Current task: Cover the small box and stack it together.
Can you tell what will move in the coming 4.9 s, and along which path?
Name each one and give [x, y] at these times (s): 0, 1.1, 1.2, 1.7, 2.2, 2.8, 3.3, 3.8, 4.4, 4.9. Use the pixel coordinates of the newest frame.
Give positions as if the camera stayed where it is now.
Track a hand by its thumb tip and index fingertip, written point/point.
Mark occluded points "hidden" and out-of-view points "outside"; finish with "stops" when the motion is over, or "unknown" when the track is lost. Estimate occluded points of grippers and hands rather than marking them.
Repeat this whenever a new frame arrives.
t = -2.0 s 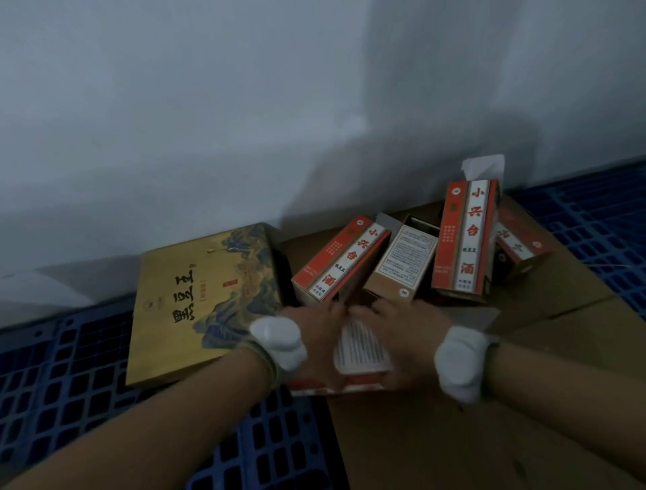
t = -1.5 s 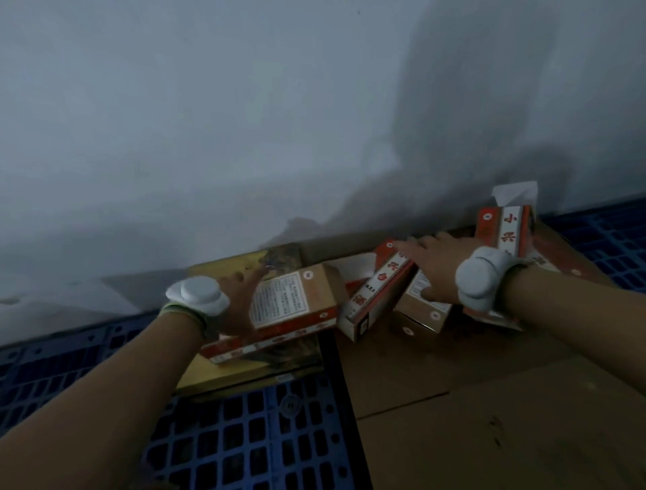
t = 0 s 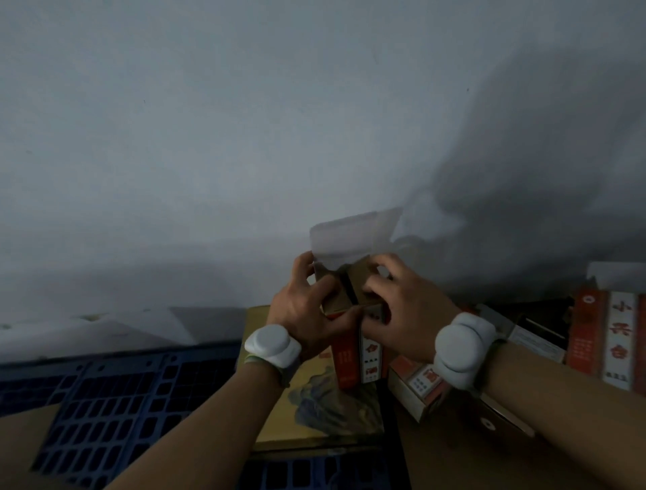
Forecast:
small red and brown liquor box: [355, 328] [358, 334] [360, 333] [359, 332] [361, 332] [361, 332] [356, 331] [346, 326] [306, 308] [307, 301]
small red and brown liquor box: [424, 379] [424, 379] [424, 379] [424, 379] [424, 379] [424, 379] [424, 379] [424, 379] [424, 379] [445, 361]
left hand: [360, 307]/[337, 291] [351, 298]/[341, 265] [350, 295]/[341, 266] [347, 295]/[347, 269] [351, 295]/[347, 278] [352, 298]/[351, 281] [348, 309]/[348, 288] [356, 356]/[313, 276] [310, 331]/[333, 284] [413, 350]/[419, 323]
right hand: [355, 319]/[365, 298] [354, 296]/[337, 259] [354, 294]/[338, 259] [350, 295]/[337, 260] [365, 299]/[353, 272] [370, 306]/[358, 274] [365, 313]/[354, 286] [350, 336]/[346, 281] [417, 394]/[410, 350] [460, 410]/[443, 354]

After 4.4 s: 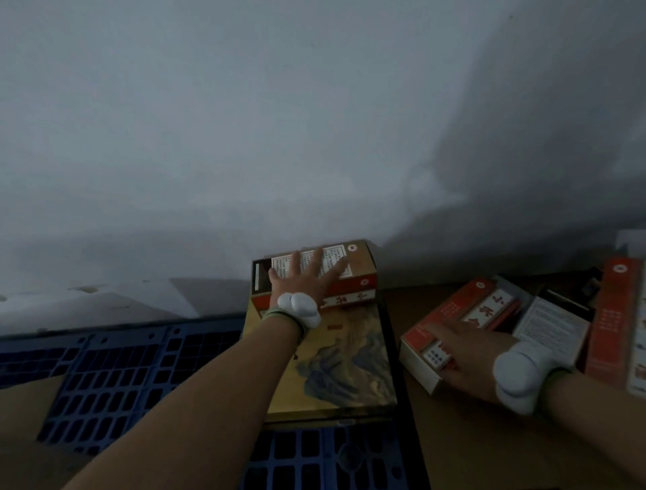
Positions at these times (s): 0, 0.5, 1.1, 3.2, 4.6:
small red and brown liquor box: [462, 328] [484, 332] [534, 285] [303, 313] [303, 313]
small red and brown liquor box: [550, 331] [550, 331] [550, 331] [538, 346] [330, 228]
left hand: [318, 302]/[343, 253] [431, 321]/[437, 293] [459, 351]/[443, 258] [486, 405]/[500, 355] [246, 203]/[254, 230]
right hand: [434, 366]/[426, 321] [479, 383]/[461, 326] [492, 301]/[538, 244] [485, 355]/[518, 321] [389, 248]/[395, 229]

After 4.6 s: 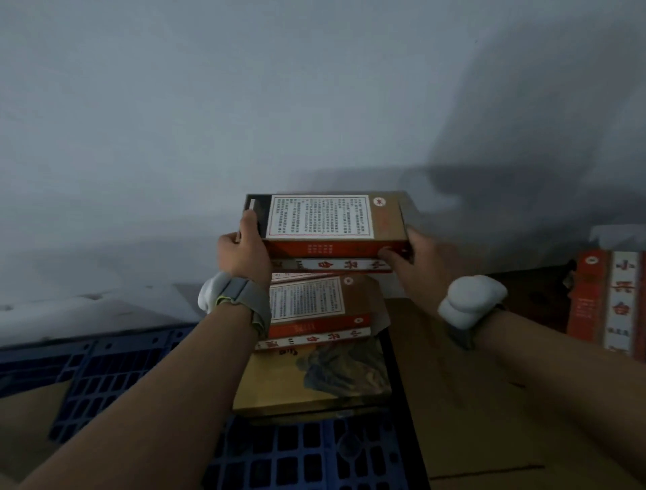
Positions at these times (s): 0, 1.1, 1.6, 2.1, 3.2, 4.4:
small red and brown liquor box: [325, 230] [283, 246] stops
small red and brown liquor box: [609, 301] [609, 301] [642, 317] [616, 318] [489, 348] [503, 386]
left hand: [247, 208]/[255, 233] [403, 237]/[399, 204] [632, 376]/[598, 351] [630, 395]/[570, 332] [501, 326]/[485, 282] [483, 284]/[468, 264]
right hand: [379, 246]/[384, 229] [503, 293]/[513, 272] unknown

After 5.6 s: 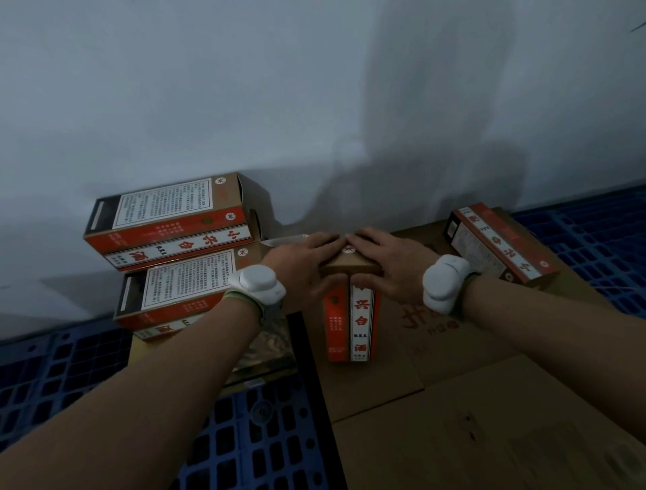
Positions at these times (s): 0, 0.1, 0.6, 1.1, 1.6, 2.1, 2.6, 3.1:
small red and brown liquor box: [350, 306] [351, 307] [351, 308] [354, 311] [354, 314] [354, 313] [352, 319] [370, 283]
left hand: [346, 271]/[347, 227] [346, 272]/[349, 232] [344, 278]/[346, 251] [342, 257]/[350, 232] [343, 269]/[346, 235] [348, 281]/[345, 241] [345, 293]/[342, 248] [372, 304]/[333, 201]
right hand: [350, 276]/[345, 228] [351, 276]/[344, 232] [351, 282]/[339, 240] [353, 264]/[340, 242] [354, 257]/[346, 237] [348, 272]/[342, 242] [348, 301]/[345, 251] [371, 257]/[356, 187]

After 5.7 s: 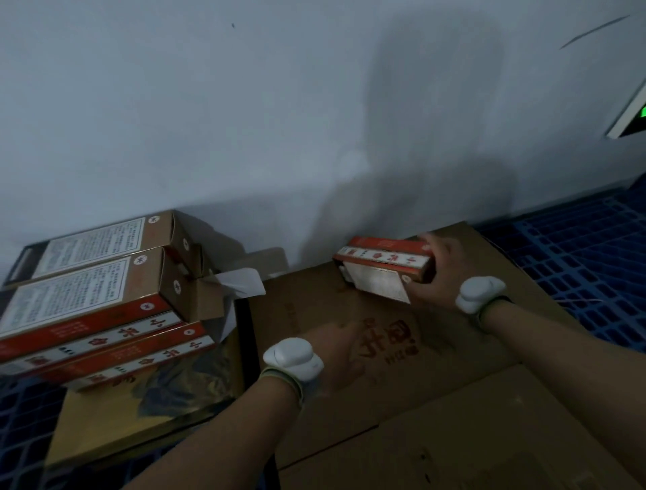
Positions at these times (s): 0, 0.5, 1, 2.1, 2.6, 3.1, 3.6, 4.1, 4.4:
small red and brown liquor box: [91, 308] [91, 308] [91, 308] [91, 308] [91, 308] [100, 303] [94, 304] [108, 300] [108, 300]
small red and brown liquor box: [386, 268] [327, 325] [242, 240] [51, 228] [84, 216] stops
left hand: [365, 361]/[365, 318] [319, 331]/[286, 262] [258, 292]/[218, 184] [36, 249]/outside outside outside/[56, 262] outside/[44, 281] outside/[51, 332] outside/[61, 306]
right hand: [401, 282]/[418, 235] [322, 326]/[304, 256] [235, 215]/[204, 164] [94, 229]/[114, 191] [145, 206]/[195, 202] [152, 202]/[154, 229] [184, 234]/[171, 257] [220, 294]/[215, 306] [207, 284]/[178, 304]

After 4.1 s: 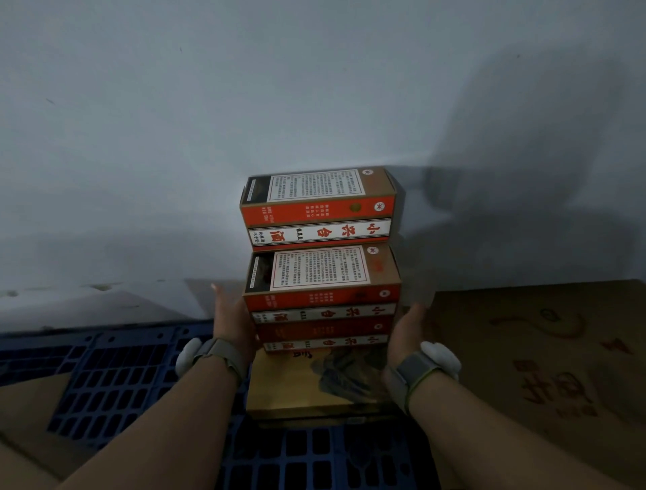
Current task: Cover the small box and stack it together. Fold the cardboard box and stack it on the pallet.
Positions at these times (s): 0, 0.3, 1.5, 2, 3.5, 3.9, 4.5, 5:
left hand: [226, 282]/[257, 296] [232, 272]/[274, 276] [232, 362]/[243, 369] [178, 489]/[171, 460] unknown
right hand: [416, 299]/[395, 308] [406, 286]/[368, 298] [387, 350]/[379, 374] [262, 446]/outside outside/[20, 338] outside unknown

